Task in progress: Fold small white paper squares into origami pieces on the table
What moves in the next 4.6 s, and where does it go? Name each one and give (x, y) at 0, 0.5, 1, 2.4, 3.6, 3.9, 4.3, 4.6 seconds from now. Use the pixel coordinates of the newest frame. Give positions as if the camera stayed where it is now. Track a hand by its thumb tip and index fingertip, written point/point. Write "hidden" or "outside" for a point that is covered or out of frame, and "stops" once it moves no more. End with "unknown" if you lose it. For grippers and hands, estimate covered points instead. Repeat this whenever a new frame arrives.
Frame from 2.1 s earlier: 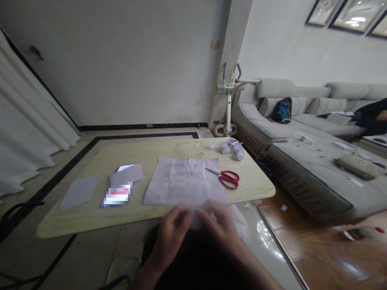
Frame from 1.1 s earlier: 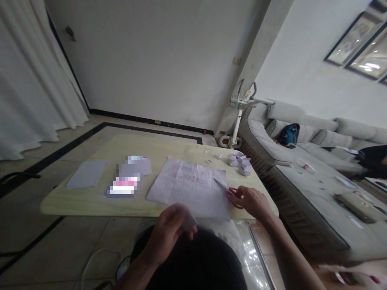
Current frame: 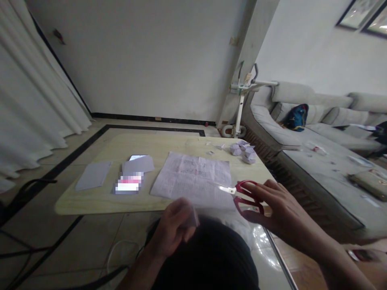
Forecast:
red-handled scissors: (241, 195) (238, 210) (239, 213) (239, 217) (230, 192) (213, 191) (226, 190) (239, 191)
small folded white paper: (193, 217) (192, 221) (192, 224) (192, 222) (212, 224) (206, 214) (217, 215) (221, 225)
left hand: (193, 205)/(190, 217) (192, 208)/(189, 218) (192, 210)/(190, 217) (193, 208)/(191, 216) (209, 215)/(210, 220) (207, 204)/(208, 207) (216, 206)/(213, 217) (220, 215)/(219, 225)
right hand: (244, 210)/(237, 186) (245, 229)/(235, 198) (248, 231)/(236, 200) (252, 230)/(235, 205) (236, 209)/(232, 185) (234, 207)/(221, 191) (228, 214)/(216, 208) (233, 195)/(221, 196)

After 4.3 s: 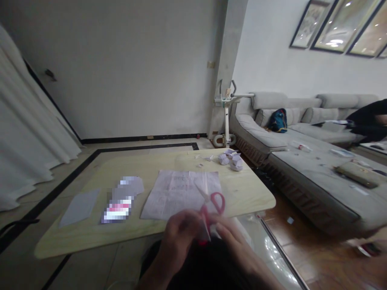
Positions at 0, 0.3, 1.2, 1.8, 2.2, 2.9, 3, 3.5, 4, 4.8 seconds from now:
red-handled scissors: (210, 202) (219, 201) (234, 209) (234, 210) (232, 210) (233, 210) (239, 209) (236, 212) (237, 190) (238, 215)
small folded white paper: (205, 230) (210, 240) (195, 240) (198, 239) (200, 240) (186, 235) (187, 234) (199, 244) (201, 241) (199, 252)
left hand: (203, 220)/(202, 232) (208, 228)/(209, 240) (194, 229)/(194, 238) (194, 229)/(197, 241) (198, 228)/(201, 241) (187, 225)/(190, 232) (185, 224)/(187, 230) (197, 234)/(201, 245) (198, 231)/(201, 233) (198, 239)/(199, 251)
right hand: (216, 226)/(206, 222) (218, 206)/(209, 209) (230, 213)/(226, 218) (228, 212)/(226, 218) (228, 213)/(226, 218) (231, 212)/(230, 216) (233, 212)/(231, 214) (230, 215)/(228, 217) (234, 188)/(233, 193) (221, 227)/(220, 229)

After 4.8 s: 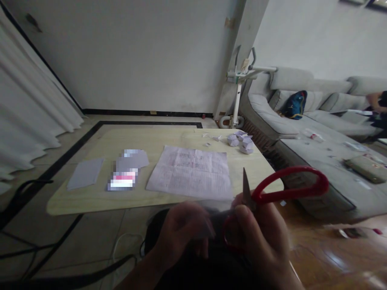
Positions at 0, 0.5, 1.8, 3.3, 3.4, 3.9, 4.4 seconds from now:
red-handled scissors: (256, 199) (256, 202) (253, 202) (250, 201) (249, 201) stops
left hand: (207, 216)/(206, 226) (206, 220)/(206, 227) (200, 210)/(207, 224) stops
right hand: (236, 208)/(234, 210) (235, 211)/(233, 212) (235, 209)/(233, 214) (234, 209)/(233, 217) (234, 209)/(233, 216) (233, 209)/(232, 219) (231, 209)/(228, 214)

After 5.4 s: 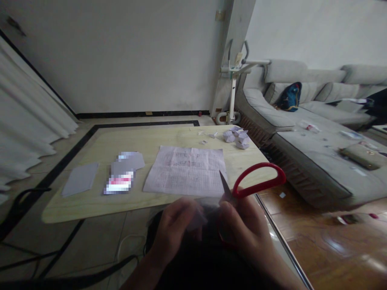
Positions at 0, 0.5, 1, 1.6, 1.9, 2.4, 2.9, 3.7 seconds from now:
red-handled scissors: (235, 196) (235, 195) (233, 196) (228, 196) (247, 160) (221, 140) (200, 163) (207, 163)
small folded white paper: (198, 219) (205, 225) (207, 231) (204, 229) (192, 214) (164, 195) (178, 171) (191, 181)
left hand: (196, 205)/(201, 216) (204, 216)/(211, 221) (207, 223)/(210, 237) (204, 220)/(210, 231) (191, 204)/(198, 208) (161, 186)/(169, 189) (177, 162)/(186, 155) (190, 172)/(195, 181)
right hand: (223, 203)/(220, 207) (216, 204)/(216, 211) (218, 207)/(218, 217) (217, 207)/(219, 216) (236, 163)/(239, 170) (220, 155)/(212, 145) (224, 190)/(195, 178) (200, 163)/(197, 164)

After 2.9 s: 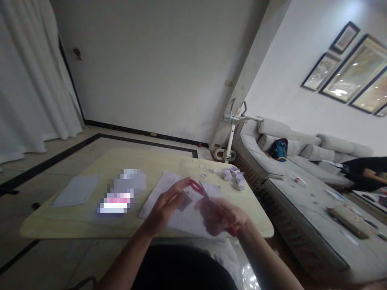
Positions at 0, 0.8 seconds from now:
small folded white paper: (183, 201) (191, 214)
left hand: (185, 191)/(192, 186) (192, 204)/(194, 215)
right hand: (226, 230)/(200, 212) (203, 197)/(198, 197)

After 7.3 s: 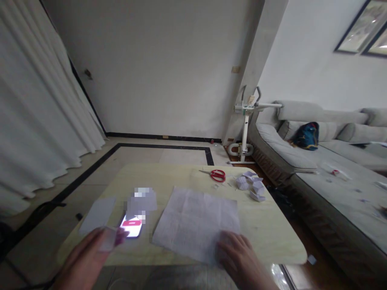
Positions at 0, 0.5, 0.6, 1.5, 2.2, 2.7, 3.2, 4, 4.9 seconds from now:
small folded white paper: hidden (189, 194) (197, 181) (205, 187) (203, 192) stops
white paper square: (141, 203) (141, 203) (141, 203) (141, 203) (128, 192) (114, 200) (137, 200) (137, 206) (138, 208)
right hand: (224, 256)/(216, 248) (225, 213)/(221, 204) (220, 191)/(218, 186) (208, 180)/(208, 184) (206, 184)/(206, 188) stops

